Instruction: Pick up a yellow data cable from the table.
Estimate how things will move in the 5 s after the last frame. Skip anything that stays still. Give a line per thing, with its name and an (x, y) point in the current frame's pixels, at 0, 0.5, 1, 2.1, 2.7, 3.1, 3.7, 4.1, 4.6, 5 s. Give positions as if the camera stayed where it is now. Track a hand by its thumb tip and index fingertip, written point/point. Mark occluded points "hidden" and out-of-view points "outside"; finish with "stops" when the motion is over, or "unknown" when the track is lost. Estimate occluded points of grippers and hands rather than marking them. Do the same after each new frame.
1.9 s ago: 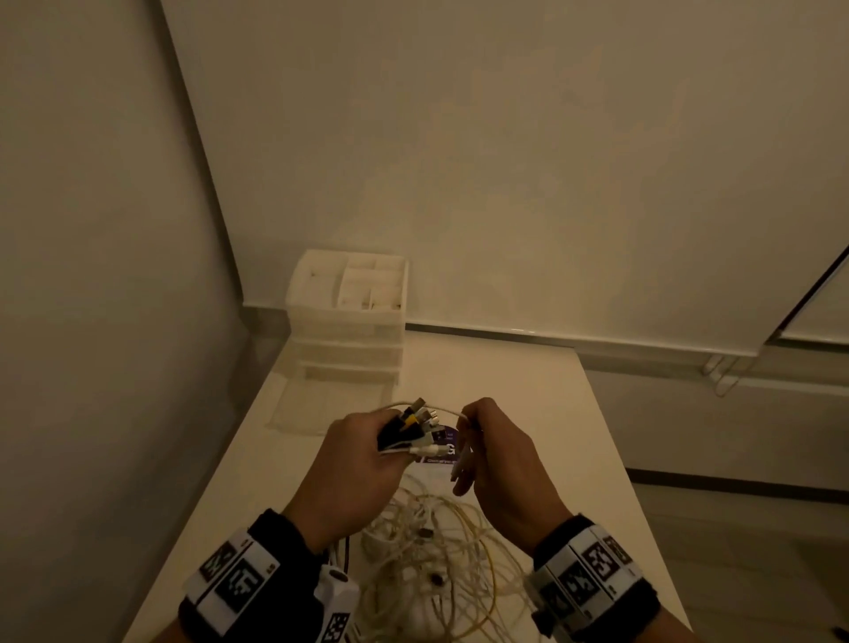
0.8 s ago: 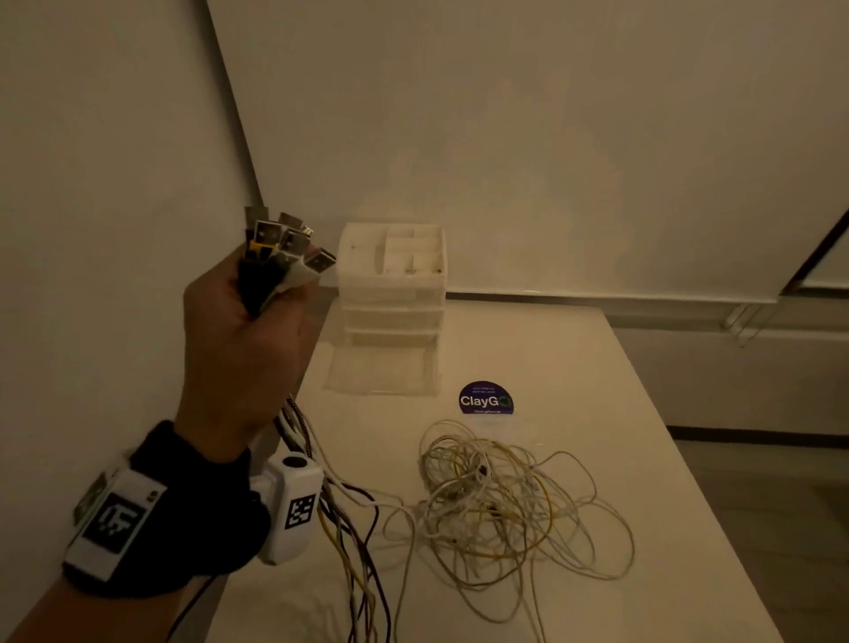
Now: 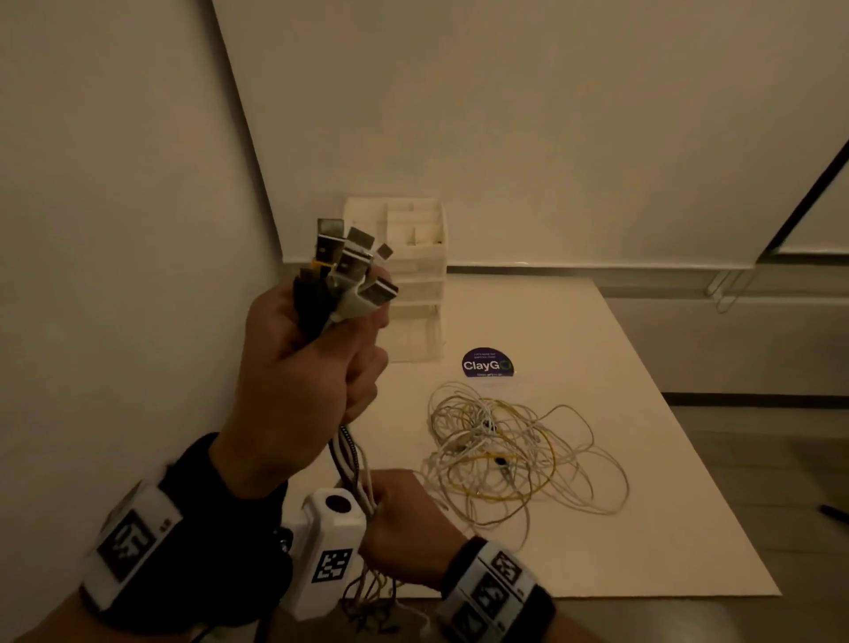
bundle of USB cables: (328, 298) (355, 315) (315, 311) (357, 344) (422, 354) (403, 331) (334, 255) (451, 348) (478, 328) (356, 254)
white data cable: hidden hidden hidden (448, 404) (439, 401) (444, 399) (438, 405) (485, 401) (507, 363) (443, 335)
yellow data cable: (507, 467) (507, 467) (507, 467) (507, 467) (507, 467) (507, 467) (507, 467) (511, 477) (516, 493) (522, 489)
left hand: (380, 296)/(383, 332) (398, 311)/(389, 362) (358, 288)/(352, 340) (384, 331)/(389, 365) (459, 343)/(459, 381) (429, 311)/(441, 361) (358, 228)/(361, 293) (487, 361)/(481, 370) (503, 329)/(506, 311) (386, 244)/(391, 249)
right hand: (317, 517)/(335, 528) (391, 590)/(426, 618) (400, 620)/(433, 640) (457, 434)/(429, 398) (487, 452)/(435, 405) unknown

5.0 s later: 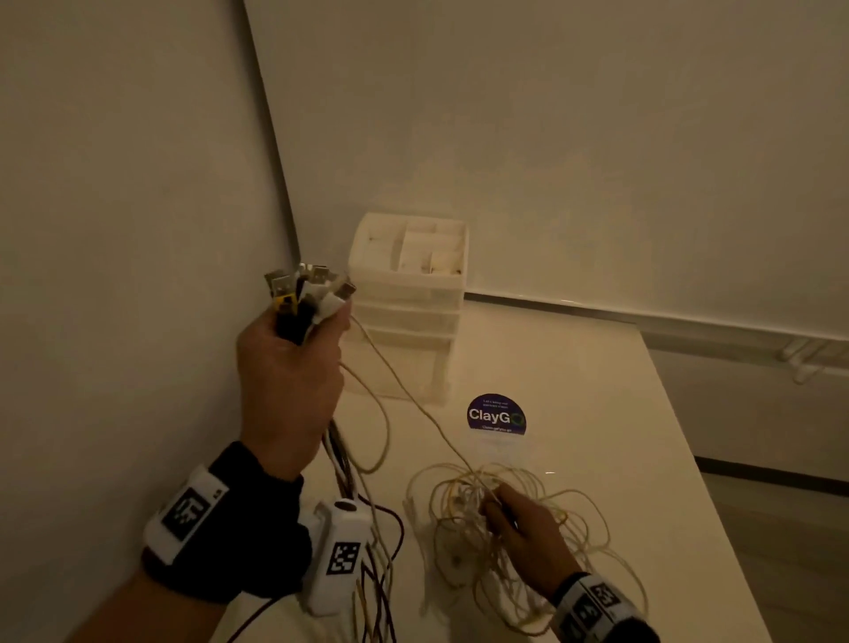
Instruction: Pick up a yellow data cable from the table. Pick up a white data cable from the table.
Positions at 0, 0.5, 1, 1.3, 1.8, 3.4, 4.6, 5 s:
bundle of USB cables: (302, 314) (385, 385) (423, 377) (326, 331) (385, 376) hidden (282, 484) (229, 490)
tangle of white cables: (484, 544) (481, 532) (473, 550) (488, 546) (505, 531) (485, 560) stops
white data cable: (422, 408) (454, 454) (483, 416) (448, 406) (548, 328) hidden hidden hidden
yellow data cable: (511, 590) (482, 557) (486, 589) (501, 584) (522, 538) (491, 583) stops
left hand: (347, 302)/(349, 312) (434, 400)/(425, 371) (452, 379)/(457, 356) (371, 327)/(370, 336) (416, 381)/(416, 365) unknown
right hand: (487, 502)/(484, 520) (497, 447)/(497, 467) (487, 441)/(484, 470) (492, 491)/(492, 503) (548, 443)/(530, 439) unknown

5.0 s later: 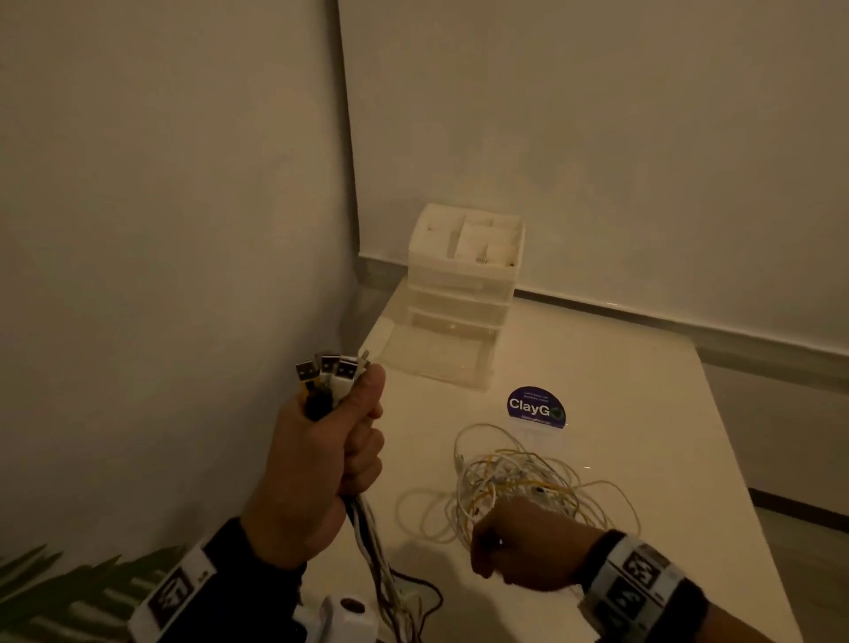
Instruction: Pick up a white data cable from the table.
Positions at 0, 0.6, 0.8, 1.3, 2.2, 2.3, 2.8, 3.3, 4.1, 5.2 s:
bundle of USB cables: (326, 395) (330, 392) (324, 389) (346, 363) (436, 322) (452, 326) (426, 305) (297, 250) (485, 287) (371, 301)
tangle of white cables: (520, 487) (527, 491) (523, 491) (534, 467) (524, 434) (524, 434) (524, 434) (507, 491) (521, 493) (556, 470)
white data cable: hidden (481, 501) (479, 503) (517, 411) (513, 328) (508, 359) (475, 370) (439, 406) (537, 358) (489, 365)
yellow data cable: (524, 480) (530, 483) (526, 482) (515, 463) (506, 452) (506, 452) (506, 452) (489, 502) (509, 485) (553, 467)
left hand: (376, 377)/(363, 421) (368, 374)/(361, 414) (364, 373)/(357, 411) (405, 352)/(381, 386) (494, 334)/(460, 359) (509, 334)/(491, 352) (468, 283)/(461, 334) (345, 219)/(315, 286) (521, 298)/(531, 297) (404, 296)/(408, 305)
right hand: (498, 550)/(473, 570) (464, 521)/(460, 499) (463, 526)/(461, 499) (530, 415)/(529, 428) (526, 348)/(507, 327) (508, 376)/(495, 362) (492, 388)/(485, 381) (528, 468)/(525, 492) (532, 416)/(531, 439) (593, 376)/(579, 375)

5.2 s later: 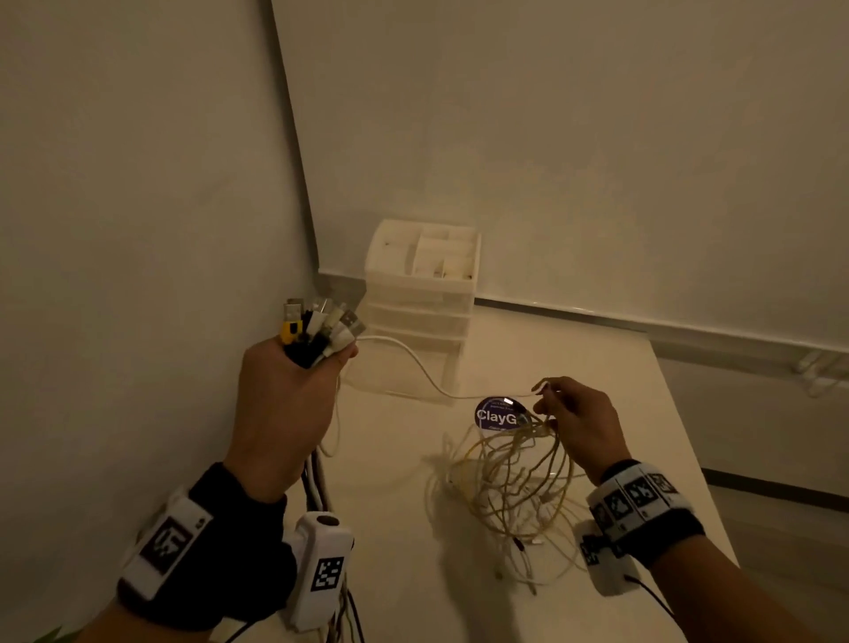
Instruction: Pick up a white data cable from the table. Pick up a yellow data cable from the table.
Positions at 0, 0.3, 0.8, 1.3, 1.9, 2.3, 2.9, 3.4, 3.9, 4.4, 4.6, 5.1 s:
bundle of USB cables: (312, 342) (305, 341) (375, 362) (495, 380) (457, 346) (382, 351) (323, 373) (293, 407) (245, 349) (256, 337) (248, 409) (357, 385)
tangle of white cables: (520, 488) (515, 488) (503, 488) (511, 498) (512, 531) stops
white data cable: (444, 391) (442, 377) (432, 412) (526, 392) (495, 390) (496, 423) (370, 578) hidden hidden hidden outside (477, 606)
yellow data cable: (517, 484) (519, 483) (501, 481) (507, 496) (510, 531) stops
left hand: (348, 333)/(351, 344) (345, 331)/(348, 342) (401, 366)/(406, 361) (511, 383)/(511, 389) (479, 359)/(484, 366) (415, 358)/(415, 377) (369, 377)/(367, 405) (339, 433)/(334, 456) (239, 382)/(277, 408) (267, 343)/(300, 391) (314, 366)/(338, 399) (404, 356)/(420, 393)
right hand: (550, 390)/(536, 390) (551, 390)/(537, 389) (522, 392)/(504, 396) (516, 389)/(506, 389) (536, 411)/(546, 346) (569, 479)/(520, 484) outside/(526, 621) (263, 586)/outside outside outside outside (583, 538)/(585, 531)

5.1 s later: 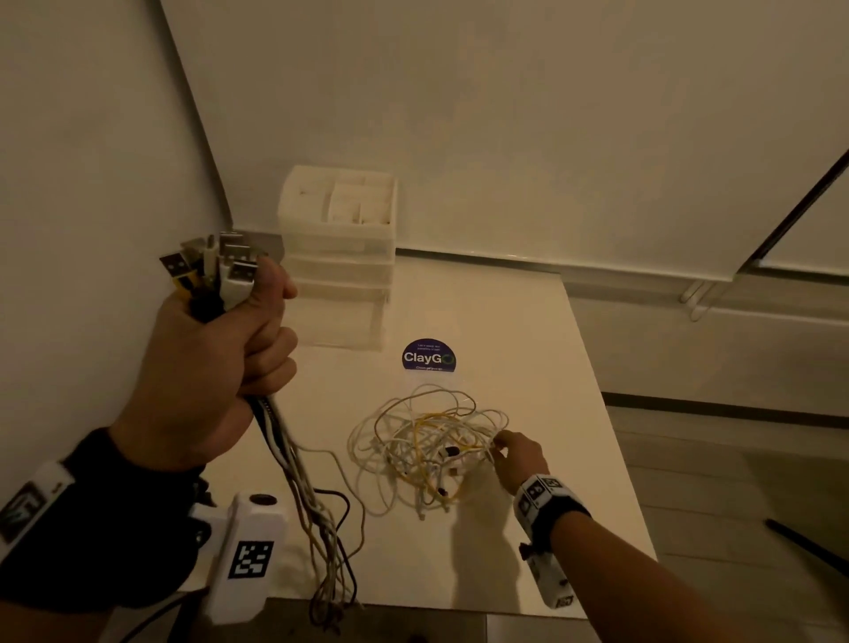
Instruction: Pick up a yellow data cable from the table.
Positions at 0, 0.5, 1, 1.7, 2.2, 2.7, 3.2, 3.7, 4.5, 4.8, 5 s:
bundle of USB cables: (215, 292) (258, 270) (234, 283) (279, 291) (277, 292) (266, 291) (261, 293) (214, 298) (269, 289) (270, 279) (280, 281)
tangle of white cables: (428, 447) (480, 442) (442, 444) (447, 453) (447, 453) (440, 451) (436, 451) (415, 436) (399, 410) (380, 427) (380, 427)
white data cable: (348, 477) (358, 449) (337, 461) (369, 460) (362, 462) (359, 460) (361, 460) (327, 469) (347, 474) (340, 473) (347, 476)
yellow data cable: (427, 451) (475, 434) (455, 414) (456, 426) (470, 487) (447, 466) (436, 468) (428, 456) (471, 406) (466, 410) (470, 443)
left hand: (267, 264)/(285, 298) (305, 248)/(319, 277) (281, 260)/(296, 289) (326, 269)/(337, 296) (324, 275)/(333, 302) (315, 275)/(325, 301) (311, 275)/(321, 301) (265, 276)/(280, 305) (314, 274)/(324, 299) (315, 265)/(322, 291) (326, 268)/(334, 293)
right hand: (493, 449)/(495, 444) (483, 356)/(495, 377) (513, 396)/(499, 411) (530, 421)/(506, 422) (518, 444)/(510, 457) (494, 444)/(482, 442) (447, 407)/(448, 414) (424, 397)/(418, 400) (479, 355)/(463, 341) (465, 402)/(452, 417) (443, 383)/(428, 408)

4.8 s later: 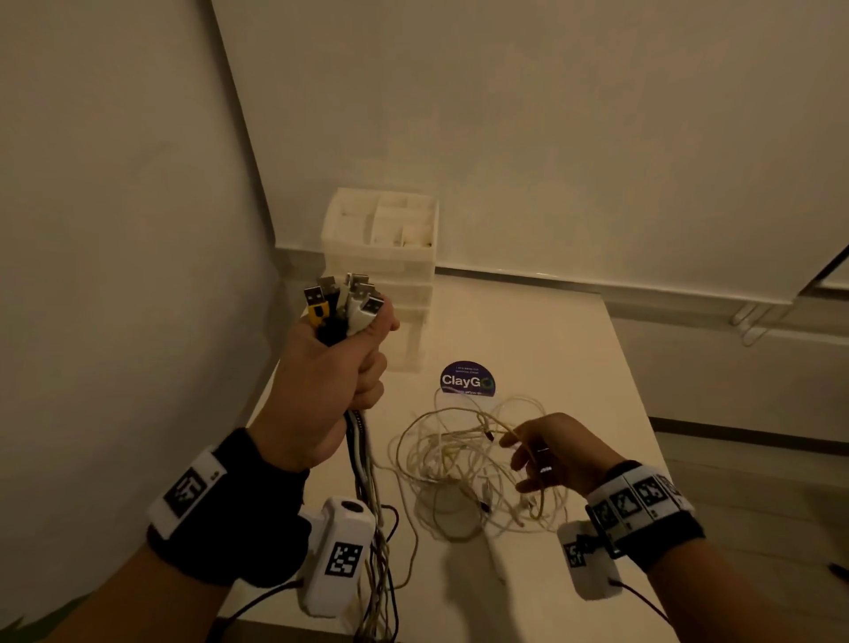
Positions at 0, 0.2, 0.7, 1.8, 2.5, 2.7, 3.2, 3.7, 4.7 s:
bundle of USB cables: (340, 320) (351, 322) (352, 329) (341, 332) (277, 297) (103, 227) (428, 378) (396, 324) (386, 357)
white data cable: (411, 528) (420, 533) (419, 529) (414, 555) (376, 547) (321, 501) hidden hidden hidden
yellow data cable: (517, 444) (523, 481) (514, 448) (497, 488) (374, 428) (342, 443) (434, 447) (454, 417) (395, 457)
left hand: (385, 306)/(390, 331) (397, 309)/(402, 334) (396, 317)/(403, 341) (383, 315)/(390, 341) (315, 262)/(322, 303) (136, 177)/(155, 264) (463, 390)/(459, 397) (441, 323)/(432, 342) (417, 366)/(418, 369)
right hand: (518, 437)/(503, 451) (494, 416)/(478, 441) (517, 440)/(490, 451) (499, 423)/(477, 413) (405, 479)/(377, 468) (453, 532)/(454, 555) (459, 404)/(455, 420) (478, 399)/(471, 424) (476, 394)/(459, 423)

